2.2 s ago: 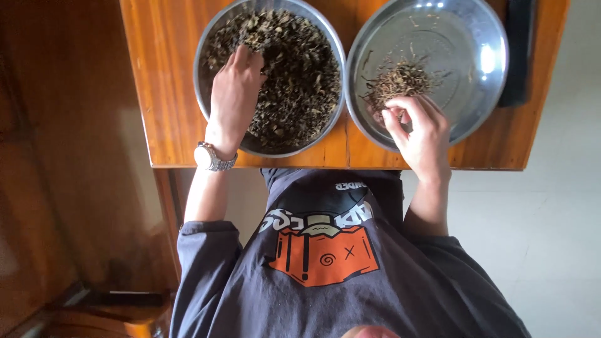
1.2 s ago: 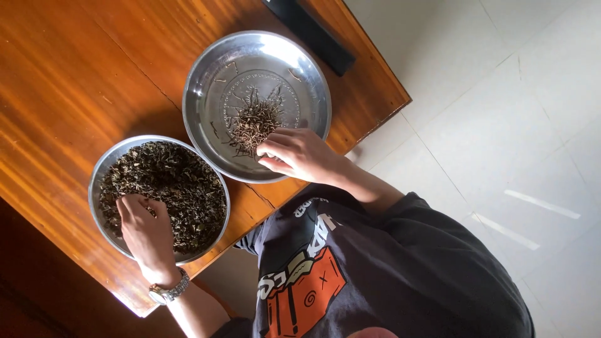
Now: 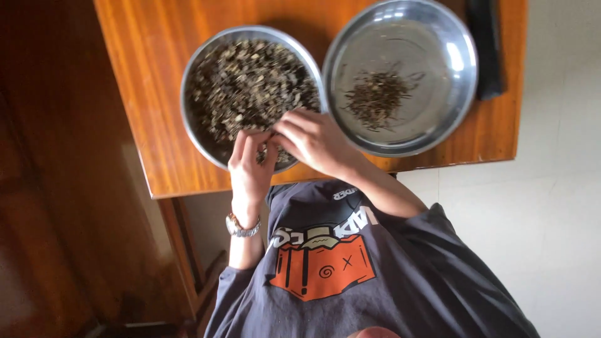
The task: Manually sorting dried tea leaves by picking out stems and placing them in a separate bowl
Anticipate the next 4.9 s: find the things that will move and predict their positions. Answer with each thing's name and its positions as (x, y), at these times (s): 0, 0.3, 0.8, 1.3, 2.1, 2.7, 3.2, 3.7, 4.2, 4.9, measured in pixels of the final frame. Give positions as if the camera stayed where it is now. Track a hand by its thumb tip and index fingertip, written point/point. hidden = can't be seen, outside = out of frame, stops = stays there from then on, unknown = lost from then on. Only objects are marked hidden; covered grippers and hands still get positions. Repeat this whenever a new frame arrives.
left hand: (269, 140)/(269, 133) (260, 142)/(260, 138) (244, 103)/(227, 104) (227, 98)/(236, 94) (273, 140)/(276, 138) (224, 91)/(232, 91) (225, 87)/(228, 94) (227, 102)/(229, 107) (250, 115)/(253, 114) (266, 133)/(262, 131)
right hand: (275, 135)/(278, 134) (267, 136)/(265, 137) (281, 131)/(286, 130) (304, 130)/(308, 130) (281, 133)/(284, 131) (397, 97)/(395, 102) (397, 98)/(399, 98) (388, 100)/(390, 103) (325, 110)/(325, 104) (273, 128)/(270, 123)

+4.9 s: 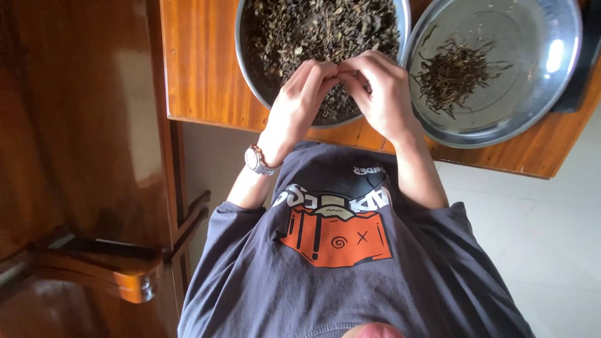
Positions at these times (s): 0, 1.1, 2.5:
left hand: (336, 78)/(335, 73) (328, 70)/(337, 70) (384, 110)/(378, 112)
right hand: (341, 74)/(342, 66) (434, 70)/(438, 66) (376, 108)/(385, 107)

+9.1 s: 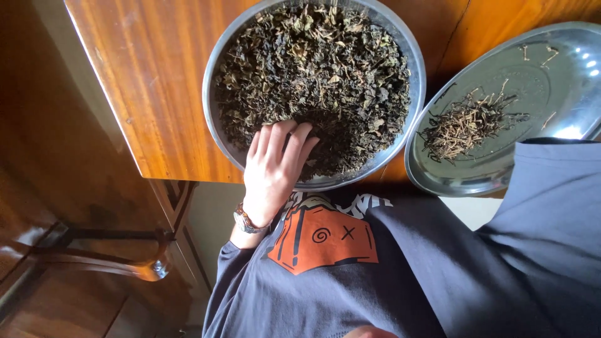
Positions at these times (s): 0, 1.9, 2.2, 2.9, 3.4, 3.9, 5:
thin pale tea stem: hidden hidden hidden hidden hidden (321, 180) (348, 177)

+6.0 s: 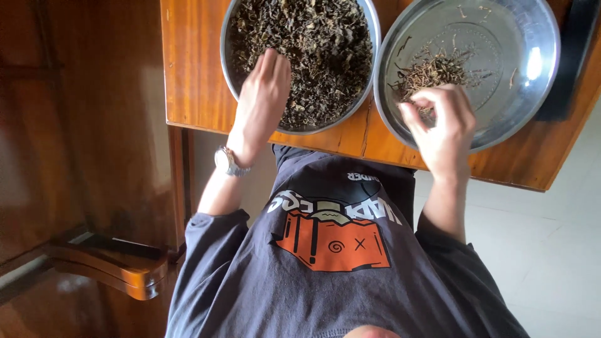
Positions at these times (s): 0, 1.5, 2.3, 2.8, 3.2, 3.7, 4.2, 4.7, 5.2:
dried tea stem: hidden hidden (285, 86) (310, 93) (308, 89) hidden hidden hidden hidden
left hand: (271, 73)/(282, 71) (298, 67)/(301, 69) (295, 83)/(297, 82) (306, 96)/(308, 92) (299, 93)/(303, 86) (305, 78)/(295, 66) (303, 72)/(299, 69) (284, 41)/(275, 46) (284, 49)/(294, 45)
right hand: (406, 99)/(419, 98) (432, 95)/(437, 97) (325, 93)/(327, 86) (312, 95)/(315, 95) (315, 92)/(314, 90) (419, 91)/(421, 94) (431, 93)/(431, 99) (425, 96)/(426, 102) (414, 96)/(411, 101)

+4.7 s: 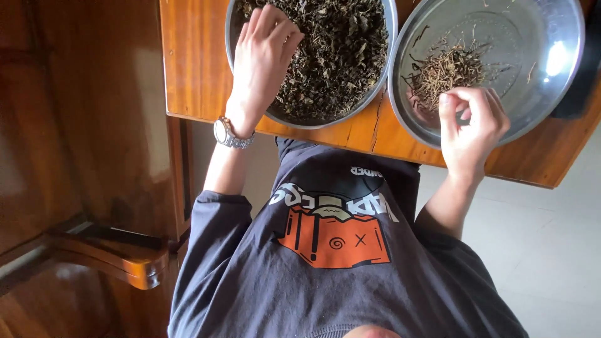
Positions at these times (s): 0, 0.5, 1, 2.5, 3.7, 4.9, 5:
left hand: (301, 29)/(291, 35) (298, 37)/(309, 33) (303, 39)/(304, 37) (294, 52)/(308, 47) (307, 44)/(314, 40) (342, 107)/(339, 106) (345, 104)/(343, 102)
right hand: (449, 91)/(448, 97) (437, 91)/(434, 96) (433, 95)/(431, 101) (418, 95)/(422, 99) (495, 82)/(494, 81) (342, 107)/(346, 105) (362, 101)/(365, 99)

